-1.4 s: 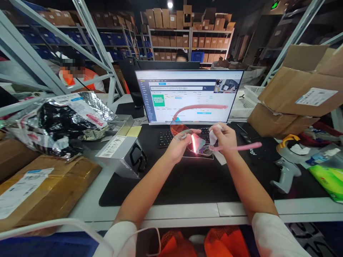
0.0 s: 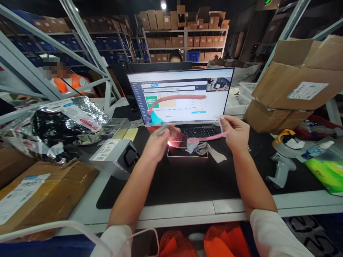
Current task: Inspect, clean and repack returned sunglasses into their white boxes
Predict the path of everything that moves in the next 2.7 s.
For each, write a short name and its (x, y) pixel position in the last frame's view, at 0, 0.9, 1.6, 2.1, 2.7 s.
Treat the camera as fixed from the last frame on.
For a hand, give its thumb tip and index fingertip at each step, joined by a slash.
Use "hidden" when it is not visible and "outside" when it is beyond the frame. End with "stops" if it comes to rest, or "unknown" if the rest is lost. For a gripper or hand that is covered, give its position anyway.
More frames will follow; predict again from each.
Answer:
pink sunglasses with red lenses: (174, 131) (199, 149) (169, 132) (171, 135) (182, 143)
small white cleaning wipe: (221, 124) (201, 139) (216, 130) (217, 130) (204, 141)
left hand: (169, 128)/(174, 126) (195, 145)/(197, 140) (164, 130)/(161, 122) (167, 133)/(166, 123) (175, 140)/(175, 130)
right hand: (221, 118)/(218, 118) (199, 129)/(198, 135) (216, 129)/(218, 133) (214, 132)/(211, 132) (202, 138)/(208, 145)

